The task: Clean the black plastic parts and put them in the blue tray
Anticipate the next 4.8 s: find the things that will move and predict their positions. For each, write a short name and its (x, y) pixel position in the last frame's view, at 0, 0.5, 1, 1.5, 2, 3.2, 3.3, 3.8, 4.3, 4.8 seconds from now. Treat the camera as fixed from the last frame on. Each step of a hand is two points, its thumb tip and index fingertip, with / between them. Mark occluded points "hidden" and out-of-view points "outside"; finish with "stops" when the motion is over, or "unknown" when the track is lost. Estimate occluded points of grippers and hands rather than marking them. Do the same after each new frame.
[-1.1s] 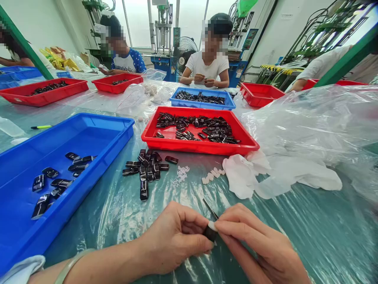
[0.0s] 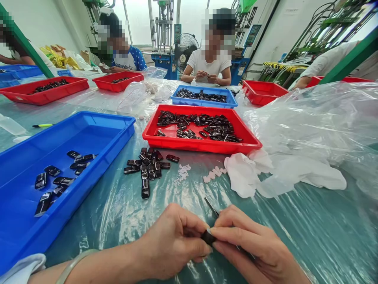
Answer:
black plastic part: (208, 237) (210, 239) (211, 242) (210, 242) (208, 230) (207, 231) (207, 232) (206, 230) (205, 226) (204, 227)
left hand: (210, 252)/(218, 259) (210, 255)/(209, 254) (210, 261)/(212, 251) (212, 260)/(209, 256) (206, 246)/(210, 248) (205, 244)/(210, 252) (205, 243)/(209, 251) (206, 241)/(214, 250) (206, 238)/(212, 247) (206, 238)/(206, 249)
right hand: (220, 237)/(205, 237) (202, 195)/(197, 201) (177, 182)/(180, 182) (191, 180)/(190, 189) (218, 216)/(214, 226) (210, 222)/(216, 233) (211, 224)/(216, 227) (215, 229)/(211, 223) (214, 230)/(204, 219) (211, 230)/(202, 223)

